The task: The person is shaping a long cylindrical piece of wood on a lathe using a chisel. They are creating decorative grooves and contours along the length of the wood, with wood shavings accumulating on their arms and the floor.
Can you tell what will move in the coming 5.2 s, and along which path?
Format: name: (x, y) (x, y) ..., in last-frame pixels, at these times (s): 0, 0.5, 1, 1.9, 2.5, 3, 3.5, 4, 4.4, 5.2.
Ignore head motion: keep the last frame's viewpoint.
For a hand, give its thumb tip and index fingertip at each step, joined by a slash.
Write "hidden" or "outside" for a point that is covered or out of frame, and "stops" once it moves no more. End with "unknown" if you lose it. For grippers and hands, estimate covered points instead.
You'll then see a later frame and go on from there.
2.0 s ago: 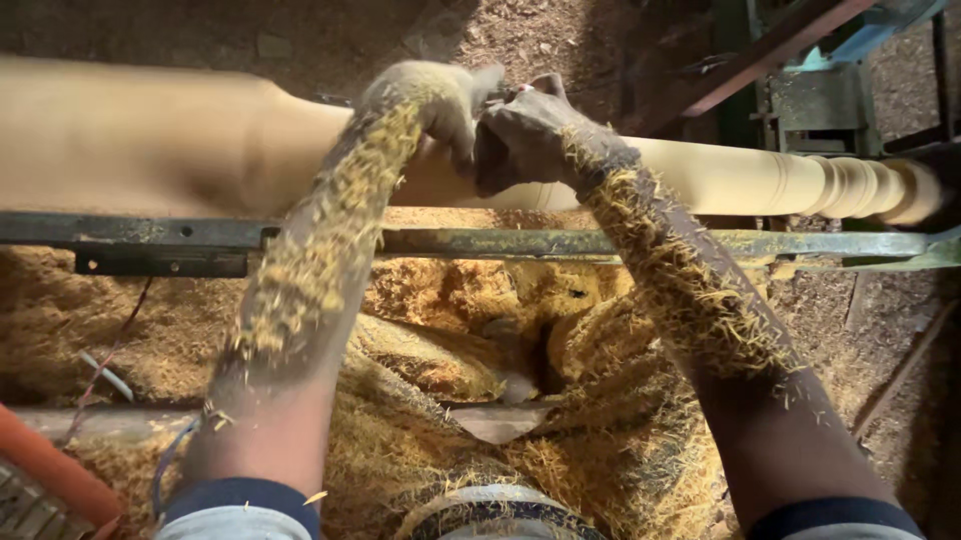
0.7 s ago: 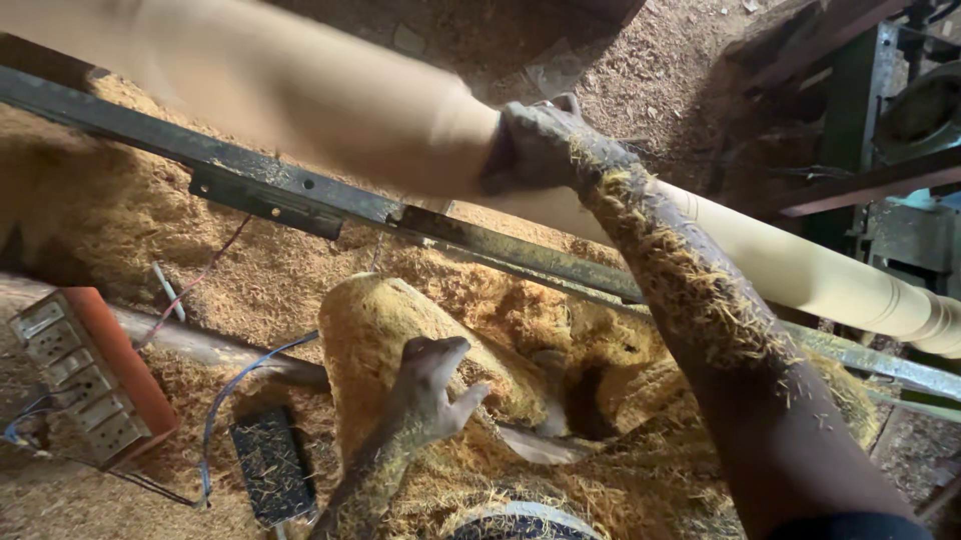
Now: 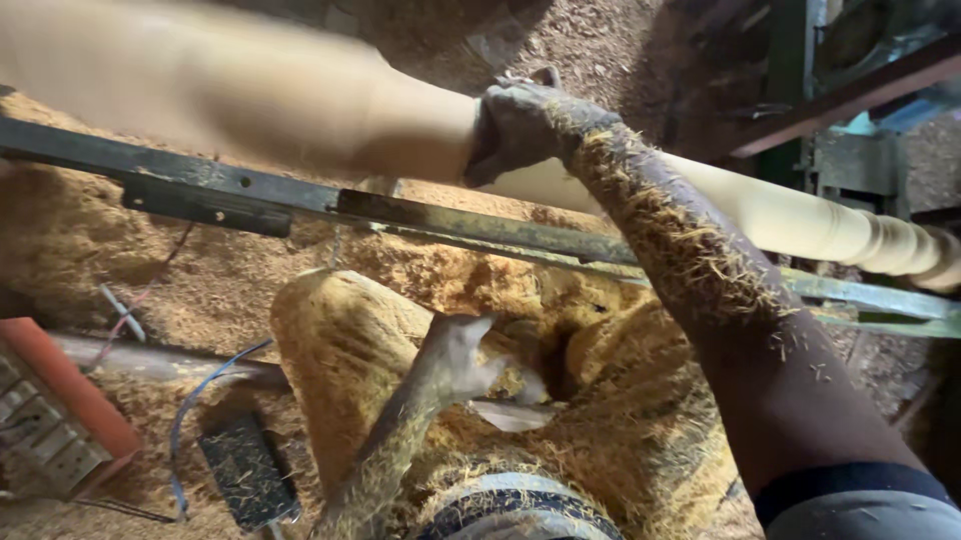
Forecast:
dark reddish piece of sandpaper: (478, 135) (546, 163) (573, 165) (580, 156) (586, 149) (594, 140) (603, 143) (616, 141) stops
left hand: (500, 359)/(495, 322) (516, 376)/(508, 360) (510, 368)/(497, 345) (574, 216)/(604, 131) (569, 173)/(571, 141) (585, 167)/(587, 132) (587, 167)/(587, 131) (596, 163)/(594, 135) (597, 163)/(597, 130) (596, 160)/(599, 119)
right hand: (473, 184)/(494, 136) (543, 213)/(547, 147) (567, 218)/(572, 147) (577, 218)/(578, 149) (582, 202)/(582, 145) (585, 198)/(587, 148) (583, 199)/(575, 166) (600, 198)/(599, 162) (606, 194)/(608, 159) (597, 197)/(600, 167)

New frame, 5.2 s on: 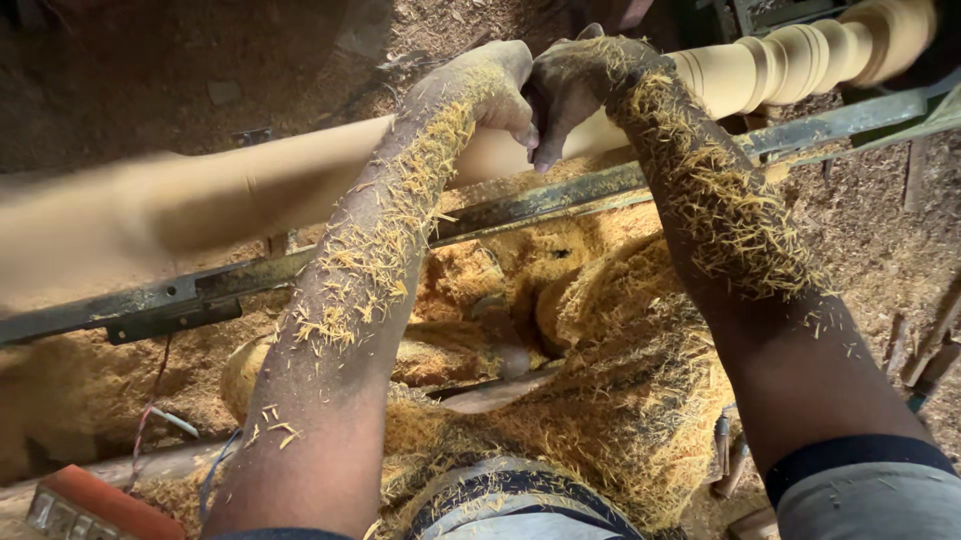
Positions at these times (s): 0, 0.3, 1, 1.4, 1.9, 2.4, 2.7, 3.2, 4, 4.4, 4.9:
dark reddish piece of sandpaper: (533, 105) (531, 103) (529, 100) (524, 103) (520, 104) (510, 100) (503, 102) (506, 100) (520, 94) (516, 105) (513, 113)
left hand: (523, 145)/(509, 99) (522, 143)/(511, 97) (520, 142)/(510, 99) (514, 144)/(502, 109) (511, 148)/(495, 109) (501, 143)/(489, 104) (493, 143)/(486, 105) (498, 144)/(489, 90) (513, 139)/(500, 88) (508, 148)/(499, 105) (506, 151)/(495, 103)
right hand: (544, 177)/(540, 139) (544, 175)/(538, 138) (542, 173)/(537, 133) (533, 175)/(533, 141) (532, 175)/(527, 139) (524, 179)/(520, 129) (518, 175)/(517, 130) (518, 175)/(519, 139) (538, 169)/(533, 131) (535, 172)/(523, 152) (526, 182)/(509, 147)

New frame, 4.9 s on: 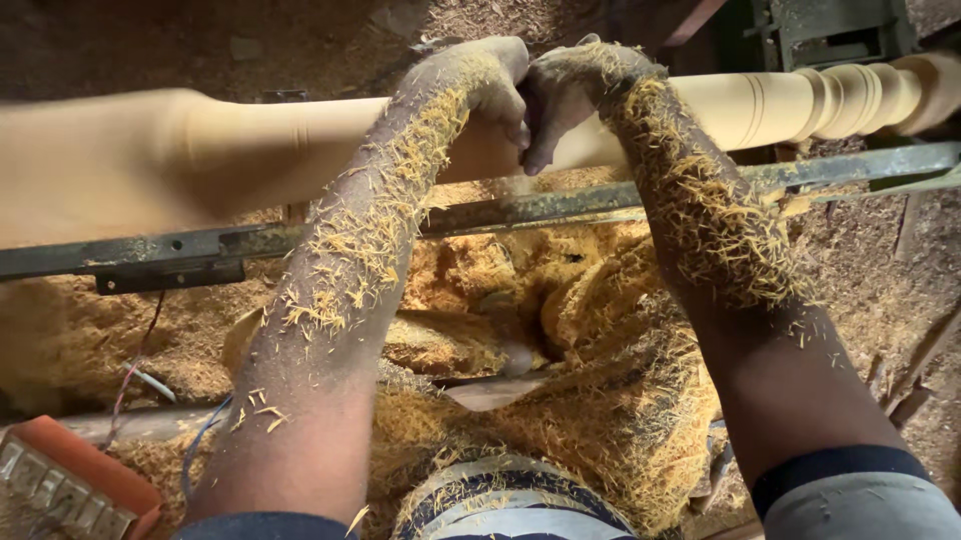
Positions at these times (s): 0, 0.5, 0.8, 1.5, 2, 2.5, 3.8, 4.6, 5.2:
dark reddish piece of sandpaper: (527, 105) (499, 116) (508, 119) (542, 110) (540, 113) (513, 120) (341, 136) (482, 108) (494, 93)
left hand: (516, 142)/(510, 93) (490, 152)/(483, 114) (498, 155)/(490, 117) (530, 150)/(522, 107) (526, 151)/(518, 108) (500, 158)/(493, 114) (333, 168)/(334, 137) (466, 147)/(476, 124) (483, 126)/(487, 103)
right hand: (532, 176)/(519, 140) (520, 174)/(511, 140) (514, 180)/(506, 154) (549, 169)/(546, 157) (543, 184)/(545, 154) (521, 187)/(516, 153) (355, 190)/(351, 155) (490, 156)/(486, 130) (504, 138)/(505, 107)

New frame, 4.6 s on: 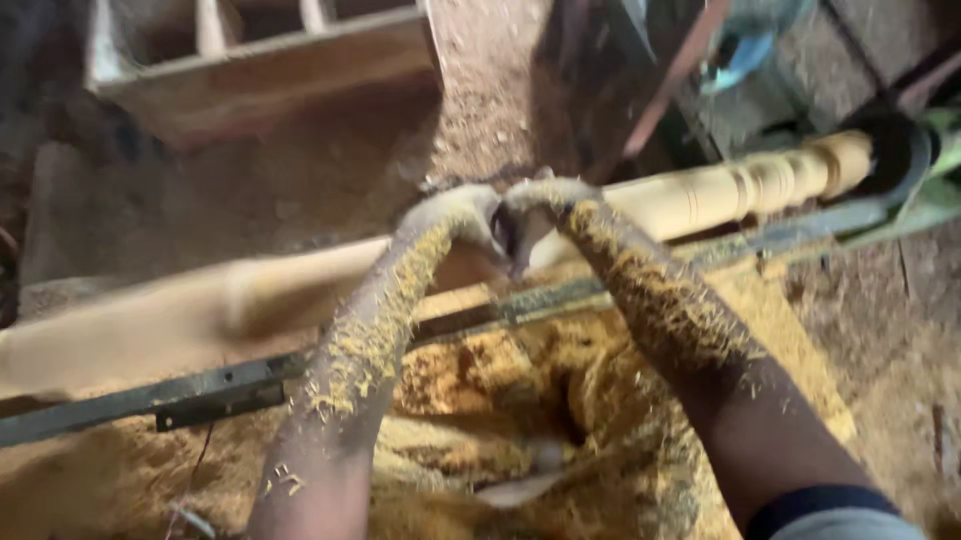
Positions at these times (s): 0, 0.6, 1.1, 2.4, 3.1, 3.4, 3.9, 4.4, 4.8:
dark reddish piece of sandpaper: (505, 228) (513, 214) (515, 210) (536, 206) (533, 211) (529, 208) (542, 209) (549, 202) (550, 200)
left hand: (497, 264)/(501, 242) (509, 244)/(508, 224) (513, 244)/(515, 227) (539, 240)/(539, 205) (528, 255)/(540, 221) (526, 231)/(522, 221) (542, 231)/(536, 224) (550, 225)/(541, 216) (557, 222)/(547, 212)
right hand: (518, 266)/(510, 243) (527, 248)/(523, 220) (530, 241)/(530, 210) (546, 252)/(547, 218) (547, 245)/(558, 215) (543, 252)/(555, 222) (553, 247)/(552, 224) (567, 224)/(554, 227) (557, 198)/(548, 198)

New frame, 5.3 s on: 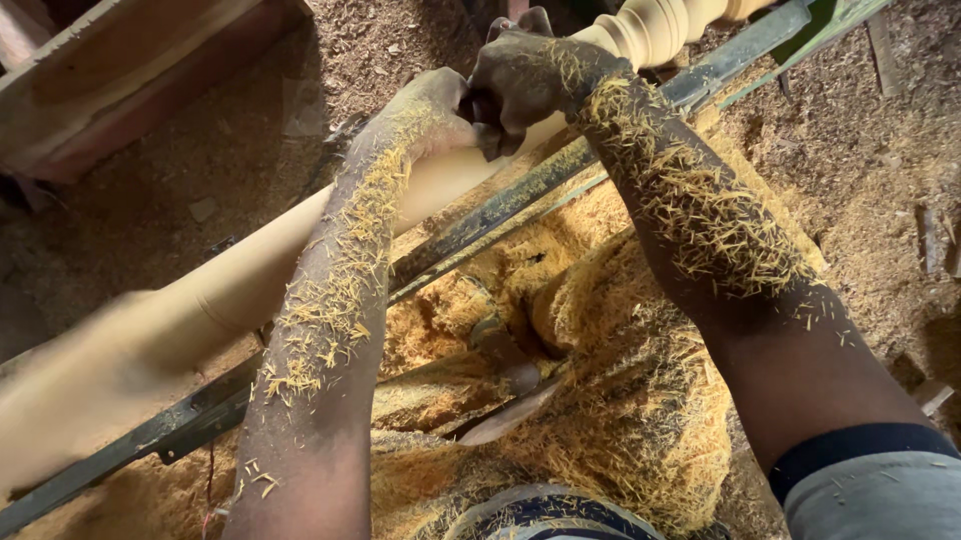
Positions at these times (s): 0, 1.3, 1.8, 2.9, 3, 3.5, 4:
dark reddish piece of sandpaper: (479, 106) (507, 95) (511, 93) (534, 79) (536, 80) (562, 71) (578, 60)
left hand: (483, 92)/(487, 92) (526, 121)/(499, 114) (508, 118)/(506, 110) (557, 108)/(535, 82) (548, 104)/(540, 79) (567, 72)/(579, 63) (587, 79)/(598, 47)
right hand: (514, 133)/(495, 126) (537, 116)/(507, 102) (541, 132)/(522, 109) (548, 119)/(527, 79) (543, 93)/(544, 67) (597, 72)/(563, 48) (605, 18)/outside

